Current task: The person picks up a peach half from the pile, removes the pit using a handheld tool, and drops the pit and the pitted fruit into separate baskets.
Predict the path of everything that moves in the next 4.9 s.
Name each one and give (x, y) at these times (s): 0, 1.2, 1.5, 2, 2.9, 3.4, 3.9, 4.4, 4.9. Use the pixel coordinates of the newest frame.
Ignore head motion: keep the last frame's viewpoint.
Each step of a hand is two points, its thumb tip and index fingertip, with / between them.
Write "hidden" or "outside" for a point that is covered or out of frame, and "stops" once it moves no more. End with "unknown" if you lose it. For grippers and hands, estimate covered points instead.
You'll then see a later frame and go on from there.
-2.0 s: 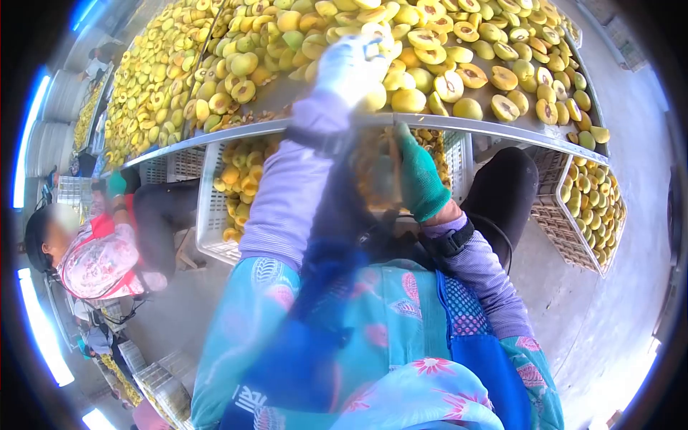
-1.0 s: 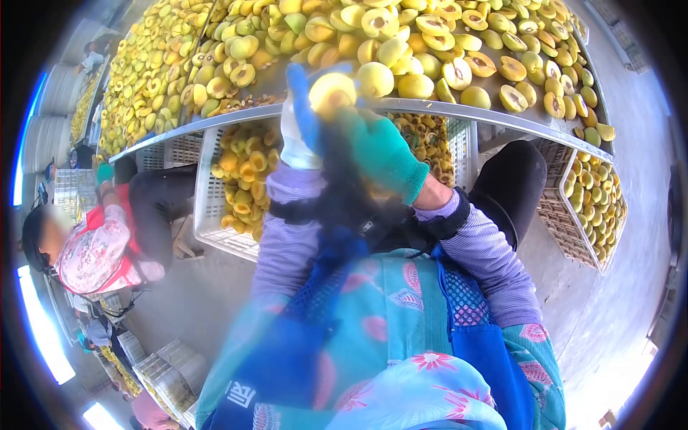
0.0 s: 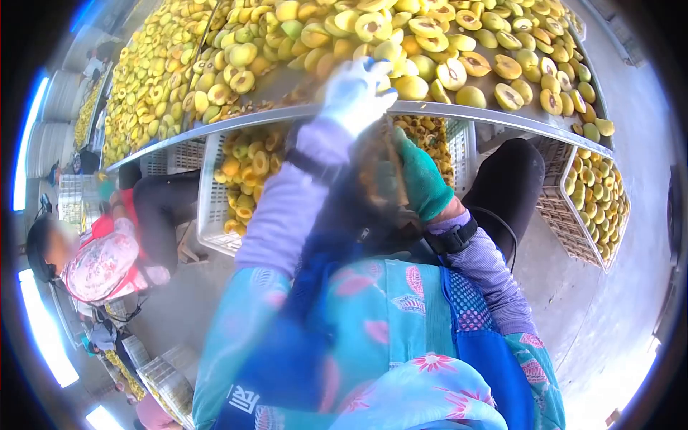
wooden-handled pitting tool: (396, 161) hidden hidden hidden (370, 178) (380, 171) (382, 137) hidden hidden
round yellow peach half: (378, 82) (350, 84) (355, 90) (347, 92) (364, 120) hidden hidden hidden hidden
left hand: (388, 93)/(378, 66) (352, 80)/(341, 61) (358, 79)/(353, 66) (362, 90)/(356, 71) (366, 95)/(384, 107) (343, 82)/(316, 70) (342, 76)/(342, 55) (330, 79)/(324, 63) (340, 98)/(336, 78)
right hand: (400, 133)/(384, 139) (353, 104)/(338, 118) (362, 103)/(348, 134) (357, 115)/(340, 117) (361, 122)/(351, 155) (384, 138)/(371, 152) (380, 110)/(368, 120) (363, 110)/(363, 103) (336, 110)/(338, 118)

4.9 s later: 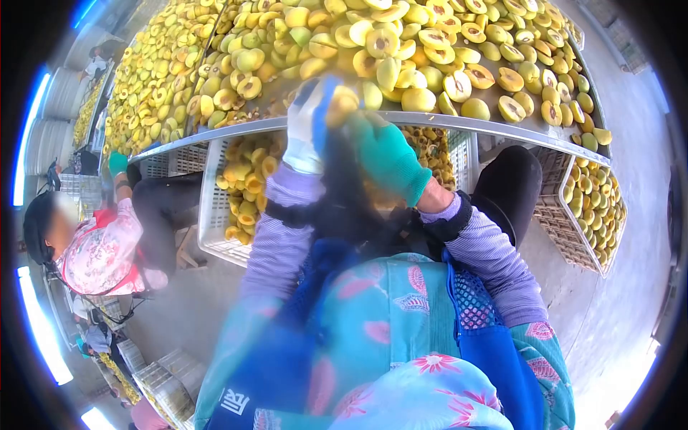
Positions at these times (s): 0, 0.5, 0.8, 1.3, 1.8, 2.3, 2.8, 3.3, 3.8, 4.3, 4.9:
wooden-handled pitting tool: hidden hidden hidden hidden hidden hidden (375, 188) (372, 186) (388, 167) (371, 121) (348, 134)
yellow peach half: (341, 104) (352, 110) (358, 107) (364, 121) (348, 115) (355, 117) (371, 129) (353, 136) hidden hidden hidden
left hand: (355, 108)/(351, 88) (350, 105)/(345, 87) (357, 96)/(358, 89) (358, 119)/(364, 105) (361, 123)/(354, 100) (361, 107)/(358, 106) (369, 120)/(374, 116) (349, 125)/(358, 125) (323, 100)/(310, 92) (327, 104)/(314, 92) (305, 85)/(303, 79)
right hand: (351, 120)/(351, 127) (348, 139)/(343, 138) (359, 126)/(342, 145) (370, 161)/(363, 127) (355, 135)/(356, 142) (354, 142)/(354, 145) (371, 141)/(366, 170) (359, 148)/(361, 179) (386, 138)/(372, 148) (361, 124)/(359, 103) (310, 112)/(310, 117)

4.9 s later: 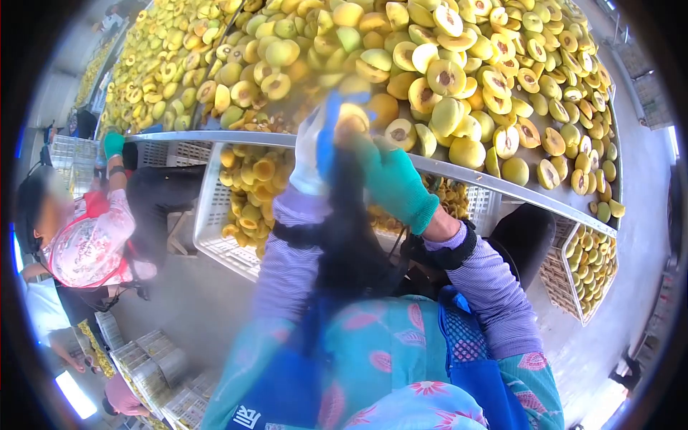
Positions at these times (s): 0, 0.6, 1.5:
wooden-handled pitting tool: (402, 193) (373, 216) hidden
yellow peach half: (351, 121) (367, 148) hidden
peach half with brown pit: (400, 134) (400, 134) (373, 114)
left hand: (363, 120)/(359, 109) (362, 131)/(370, 124) (373, 107)/(381, 91)
right hand: (357, 148)/(354, 152) (369, 164)/(361, 199) (422, 187)/(417, 178)

